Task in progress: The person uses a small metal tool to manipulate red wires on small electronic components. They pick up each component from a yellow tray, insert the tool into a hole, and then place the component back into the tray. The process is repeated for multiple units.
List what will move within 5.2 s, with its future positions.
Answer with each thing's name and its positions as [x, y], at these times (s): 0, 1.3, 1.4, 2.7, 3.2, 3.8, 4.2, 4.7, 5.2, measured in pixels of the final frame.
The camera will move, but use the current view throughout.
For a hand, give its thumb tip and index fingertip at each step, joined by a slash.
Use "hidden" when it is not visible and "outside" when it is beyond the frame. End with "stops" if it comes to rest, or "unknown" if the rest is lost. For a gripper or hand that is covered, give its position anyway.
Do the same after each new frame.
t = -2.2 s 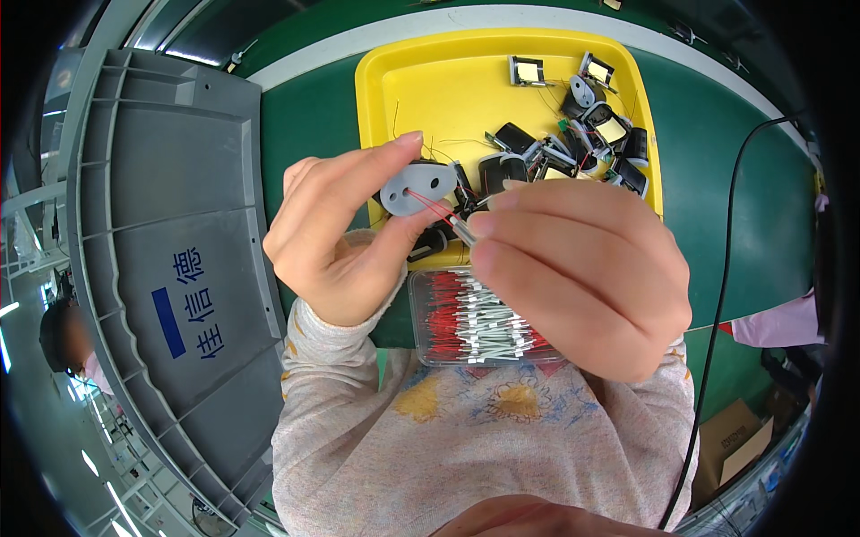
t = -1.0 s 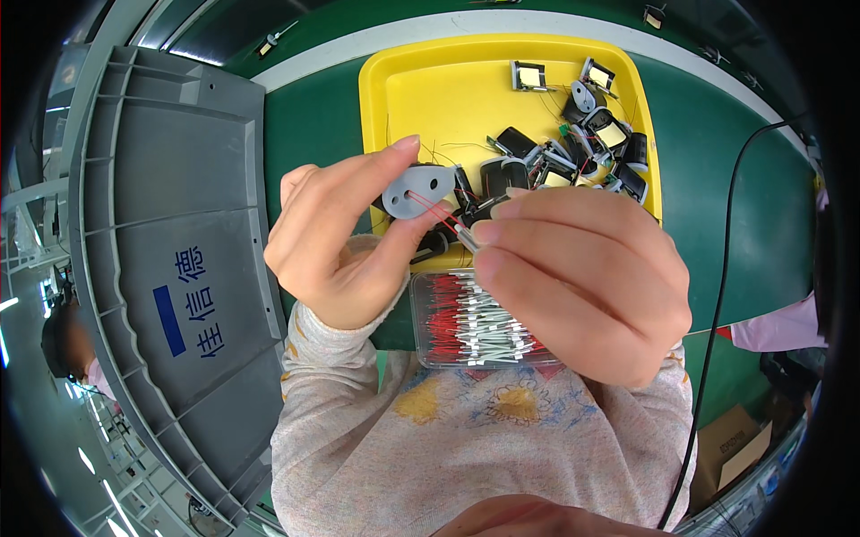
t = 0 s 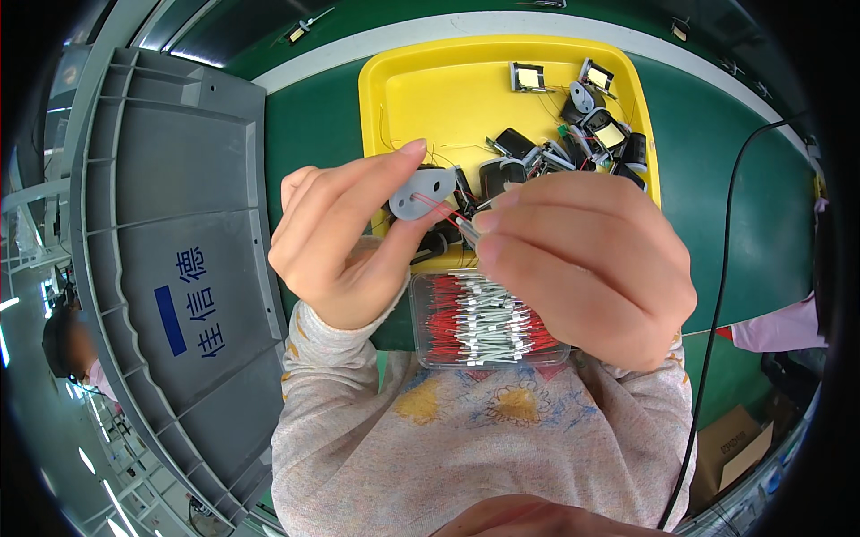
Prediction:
black component with gray oval cap: [422, 192] [419, 193] [419, 192] [418, 202] [417, 208] [414, 207] [414, 209] [413, 212] [440, 214]
thin metal rod with red wires: [468, 231] [468, 228] [468, 228] [469, 244] [471, 253] [468, 258] [466, 266] [470, 260] [490, 241]
left hand: [426, 205]/[407, 151] [425, 208]/[404, 151] [425, 208]/[407, 151] [425, 218]/[404, 161] [421, 221]/[399, 163] [420, 217]/[400, 163] [416, 220]/[398, 165] [416, 224]/[397, 167] [445, 232]/[428, 169]
right hand: [505, 268]/[503, 240] [506, 262]/[508, 239] [507, 265]/[508, 242] [510, 269]/[506, 251] [508, 272]/[508, 262] [500, 283]/[503, 270] [494, 285]/[502, 278] [506, 285]/[511, 273] [510, 264]/[526, 255]

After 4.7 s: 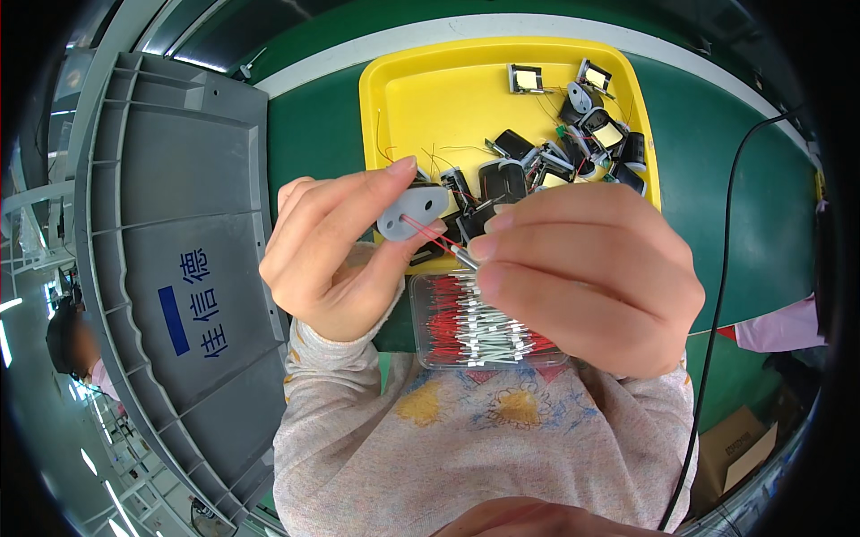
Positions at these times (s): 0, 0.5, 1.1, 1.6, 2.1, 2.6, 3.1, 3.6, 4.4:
black component with gray oval cap: [411, 212] [437, 214] [450, 223] [447, 222] [437, 210] [441, 215] [441, 217] [452, 229] [436, 237]
thin metal rod with red wires: [465, 256] [485, 238] [508, 271] [500, 274] [484, 268] [487, 267] [509, 273] [529, 279] [473, 233]
left hand: [415, 224]/[395, 168] [444, 232]/[425, 170] [459, 243]/[438, 176] [440, 237]/[424, 176] [428, 226]/[408, 164] [423, 233]/[411, 167] [446, 235]/[425, 171] [448, 235]/[444, 178] [476, 270]/[440, 194]
right hand: [502, 282]/[505, 268] [506, 261]/[520, 251] [498, 284]/[526, 282] [492, 287]/[525, 284] [476, 289]/[498, 281] [489, 275]/[506, 276] unknown

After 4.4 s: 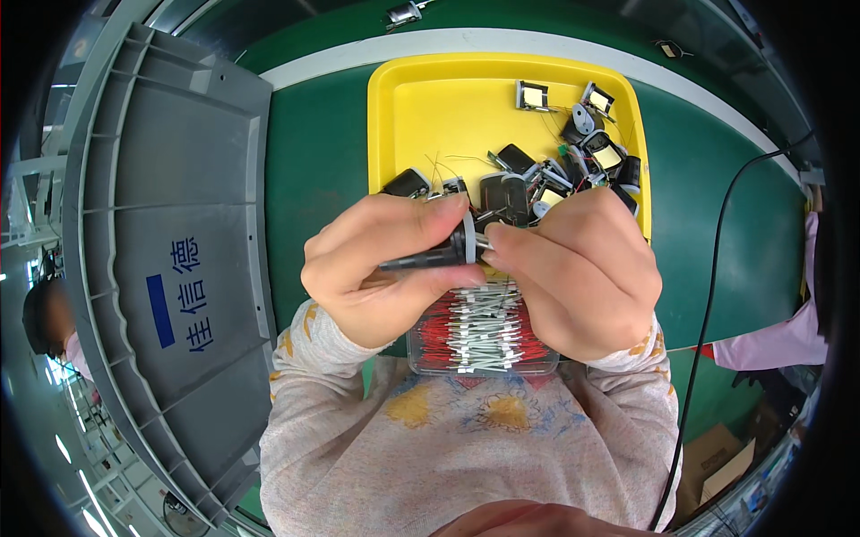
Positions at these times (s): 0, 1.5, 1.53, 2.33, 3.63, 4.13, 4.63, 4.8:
black component with gray oval cap: [446, 244] [453, 169] [452, 170] hidden hidden [456, 22] stops
thin metal rod with red wires: [484, 243] [485, 107] [479, 107] hidden hidden hidden hidden hidden
black component with gray oval cap: [532, 97] [532, 97] [532, 97] [532, 97] [476, 218] [450, 203] stops
thin metal rod with red wires: hidden hidden hidden hidden [632, 272] [554, 265] [534, 268] [528, 266]
left hand: [481, 278]/[456, 203] [463, 177]/[444, 126] [461, 178]/[442, 128] [456, 28]/[464, 10] [484, 240]/[478, 173] [471, 226]/[415, 153] [474, 216]/[414, 151] [463, 208]/[403, 148]
right hand: [511, 256]/[501, 230] [530, 120]/[505, 108] [522, 125]/[499, 111] [720, 242]/[715, 212] [592, 316]/[620, 236] [508, 285]/[577, 253] [502, 284]/[558, 262] [497, 285]/[554, 263]

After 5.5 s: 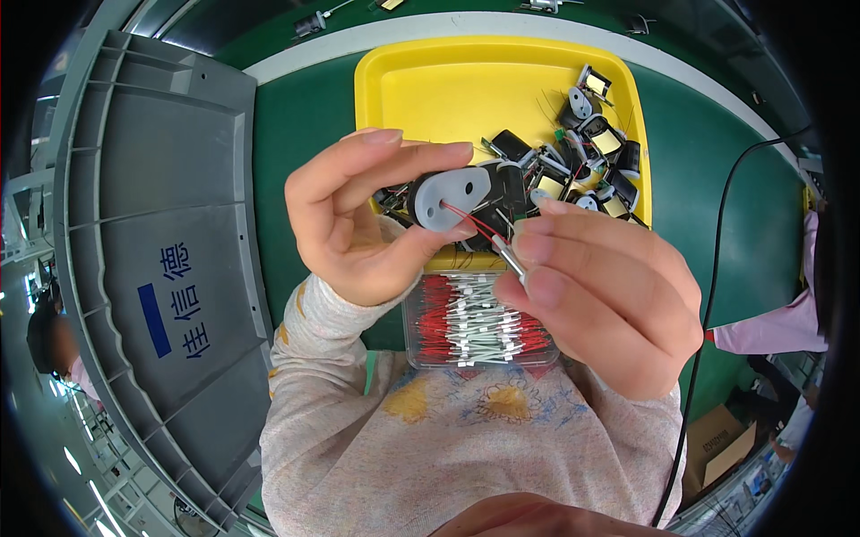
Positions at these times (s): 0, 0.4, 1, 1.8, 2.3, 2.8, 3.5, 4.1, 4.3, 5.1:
black component with gray oval cap: [449, 197] [450, 201] [463, 212] [455, 206] [457, 235] [472, 260] [484, 279] [457, 225] [460, 231] [456, 238]
thin metal rod with red wires: [513, 262] [518, 267] [545, 257] [557, 268] [639, 224] [629, 226] [651, 203] [572, 288] [573, 295] [586, 281]
left hand: [469, 211]/[383, 133] [470, 215]/[378, 134] [472, 220]/[427, 175] [461, 215]/[415, 177] [468, 269]/[432, 190] [478, 296]/[460, 225] [483, 320]/[483, 249] [471, 255]/[410, 195] [475, 261]/[414, 201] [473, 264]/[421, 208]
right hand: [494, 282]/[551, 269] [497, 288]/[557, 279] [505, 255]/[523, 225] [525, 279]/[574, 250] [596, 226]/[641, 212] [591, 218]/[639, 205] [602, 201]/[665, 186] [534, 315]/[597, 281] [539, 318]/[600, 281] [545, 306]/[596, 262]

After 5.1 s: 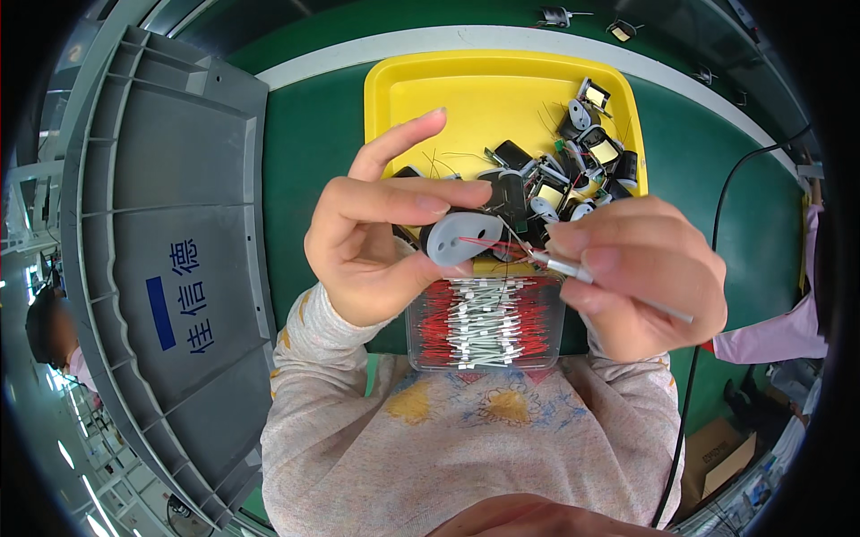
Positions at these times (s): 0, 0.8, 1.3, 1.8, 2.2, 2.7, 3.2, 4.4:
thin metal rod with red wires: [580, 273] [519, 292] [520, 280] stops
left hand: [476, 262]/[429, 207] [470, 243]/[418, 202] [474, 244]/[418, 202] [474, 247]/[420, 204] [465, 244]/[419, 204] [470, 247]/[420, 203] [473, 253]/[421, 203] [473, 258]/[419, 202]
right hand: [543, 297]/[589, 254] [512, 310]/[558, 297] [511, 302]/[556, 291] [509, 308]/[555, 298] [511, 310]/[554, 296] [514, 304]/[557, 287] stops

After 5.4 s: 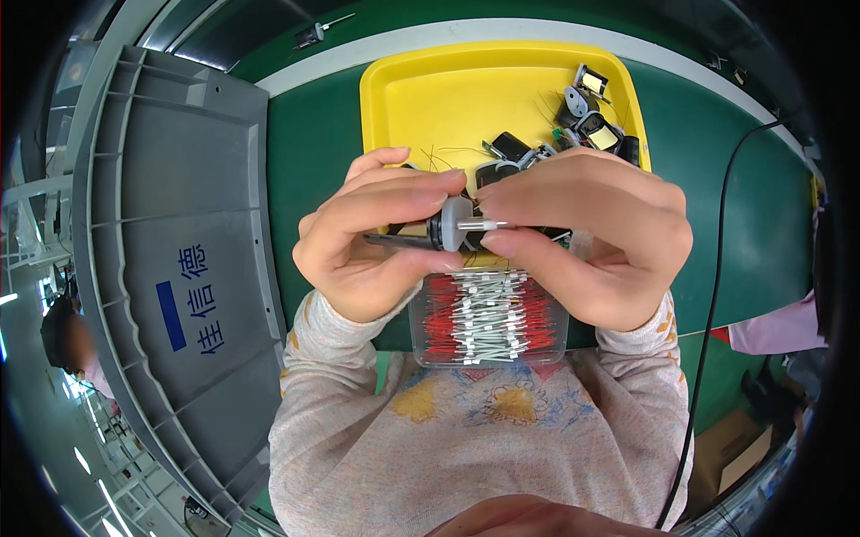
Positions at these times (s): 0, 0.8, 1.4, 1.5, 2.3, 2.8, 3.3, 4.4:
black component with gray oval cap: [437, 226] [450, 249] [430, 164] [428, 164] [446, 177] [457, 188] [362, 23] hidden
thin metal rod with red wires: [486, 226] [477, 245] [504, 147] [503, 145] [462, 110] [477, 120] outside hidden
black component with gray oval cap: [509, 148] [509, 148] [509, 148] [509, 148] [509, 148] [509, 148] [509, 148] [437, 131]
left hand: [467, 256]/[423, 195] [469, 282]/[444, 215] [454, 189]/[437, 127] [456, 188]/[438, 128] [477, 187]/[430, 139] [483, 202]/[440, 155] [364, 10]/[353, 11] [418, 103]/[416, 63]
right hand: [505, 240]/[506, 205] [500, 249]/[490, 228] [484, 169]/[480, 140] [481, 170]/[477, 139] [462, 152]/[459, 131] [461, 160]/[460, 148] [661, 138]/[646, 88] [551, 281]/[551, 264]

